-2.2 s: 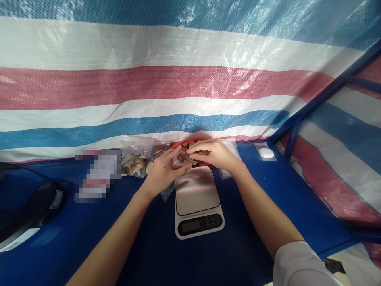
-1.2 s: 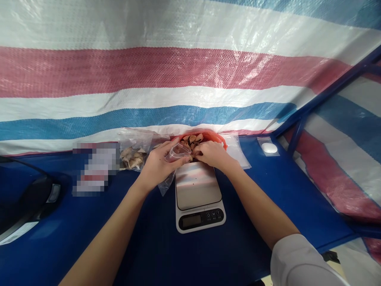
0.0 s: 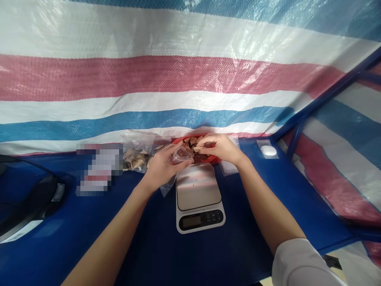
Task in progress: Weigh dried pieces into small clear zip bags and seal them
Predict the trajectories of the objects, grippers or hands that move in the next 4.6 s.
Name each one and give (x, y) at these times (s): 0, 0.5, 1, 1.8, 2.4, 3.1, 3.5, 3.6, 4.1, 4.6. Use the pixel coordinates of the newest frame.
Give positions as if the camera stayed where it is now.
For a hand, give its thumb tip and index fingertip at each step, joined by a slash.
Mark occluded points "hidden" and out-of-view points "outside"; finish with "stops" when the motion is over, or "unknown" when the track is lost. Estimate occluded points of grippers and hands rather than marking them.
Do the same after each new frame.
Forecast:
small clear zip bag: (177, 164) (180, 167) (178, 166) (189, 167) (202, 180) (199, 176) stops
dried brown slice: (195, 149) (186, 156) hidden hidden hidden hidden hidden hidden hidden hidden
left hand: (193, 162)/(186, 141) (198, 166)/(194, 148) (197, 165)/(190, 141) (193, 176)/(189, 153) (190, 186)/(189, 170) (171, 189)/(170, 172) stops
right hand: (197, 150)/(195, 150) (189, 156)/(183, 162) (186, 157)/(181, 157) (206, 167)/(201, 162) (223, 173)/(220, 171) (229, 181)/(225, 170) stops

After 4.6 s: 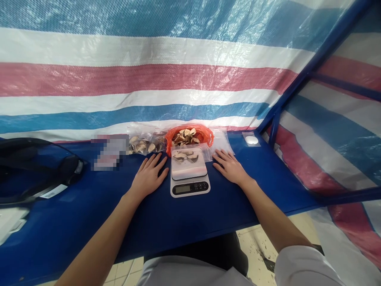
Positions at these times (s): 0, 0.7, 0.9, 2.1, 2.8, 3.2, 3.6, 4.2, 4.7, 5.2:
small clear zip bag: (190, 160) (191, 159) (191, 159) (165, 146) (165, 145) (168, 146) (172, 145) (172, 149) (171, 146) (177, 145)
left hand: (167, 169)/(168, 158) (180, 161)/(182, 152) (183, 162)/(184, 153) (177, 143)/(175, 136) (175, 141)/(174, 134) (177, 143)/(176, 135) (181, 145)/(181, 133) (182, 146)/(181, 134) (182, 144)/(181, 134) (186, 145)/(185, 136)
right hand: (214, 164)/(211, 155) (206, 151)/(206, 147) (204, 150)/(203, 146) (187, 141)/(187, 144) (185, 143)/(186, 145) (186, 138)/(185, 139) (184, 131)/(183, 132) (178, 142)/(177, 146) (178, 137)/(175, 140) (182, 142)/(180, 140)

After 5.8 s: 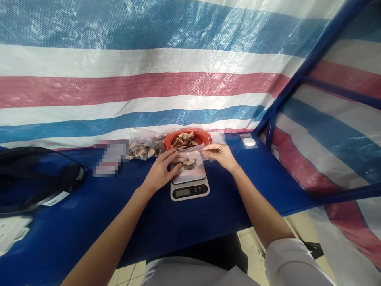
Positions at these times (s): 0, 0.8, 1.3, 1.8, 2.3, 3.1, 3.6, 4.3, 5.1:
left hand: (181, 164)/(180, 152) (164, 171)/(165, 163) (166, 174)/(166, 162) (166, 174)/(165, 162) (166, 172)/(165, 162) (181, 167)/(183, 158) (185, 152)/(187, 147) (182, 142)/(179, 146) (185, 145)/(184, 148)
right hand: (202, 153)/(203, 152) (214, 159)/(213, 158) (213, 166)/(210, 156) (213, 166)/(210, 155) (213, 164)/(210, 155) (204, 157)/(204, 151) (198, 157)/(196, 150) (198, 145)/(198, 140) (199, 143)/(200, 140)

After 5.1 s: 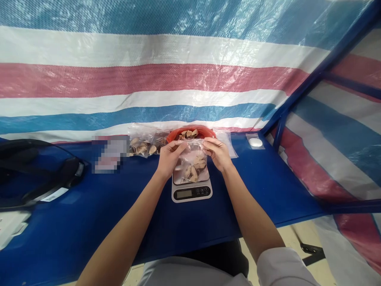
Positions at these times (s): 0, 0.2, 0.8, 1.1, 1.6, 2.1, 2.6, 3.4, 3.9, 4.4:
left hand: (188, 144)/(187, 147) (186, 145)/(186, 148) (182, 147)/(182, 149) (181, 148)/(180, 150) (180, 148)/(180, 150) (183, 150)/(183, 152) (183, 151)/(182, 154) (185, 151)/(183, 154) (189, 149)/(186, 152) (189, 150)/(188, 152)
right hand: (203, 143)/(204, 139) (203, 143)/(204, 140) (201, 145)/(203, 145) (202, 146)/(203, 146) (200, 146)/(201, 146) (200, 147)/(200, 148) stops

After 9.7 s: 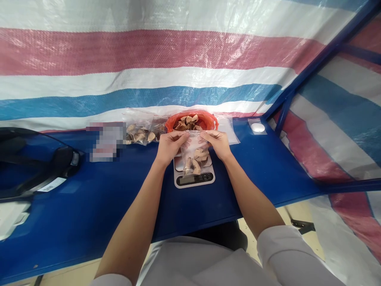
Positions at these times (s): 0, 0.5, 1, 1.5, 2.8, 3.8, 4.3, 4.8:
small clear zip bag: (195, 155) (193, 150) (183, 141) (157, 125) (151, 131) stops
left hand: (191, 135)/(190, 135) (185, 130)/(184, 135) (160, 125)/(162, 126) (141, 134)/(144, 130) (135, 132)/(140, 128) (163, 147)/(166, 140) (168, 157)/(168, 147) (169, 157)/(167, 146)
right hand: (200, 133)/(199, 135) (200, 134)/(199, 131) (186, 134)/(186, 131) (156, 118)/(157, 115) (144, 138)/(143, 128) (198, 146)/(193, 139) (214, 151)/(213, 141) (214, 152)/(213, 142)

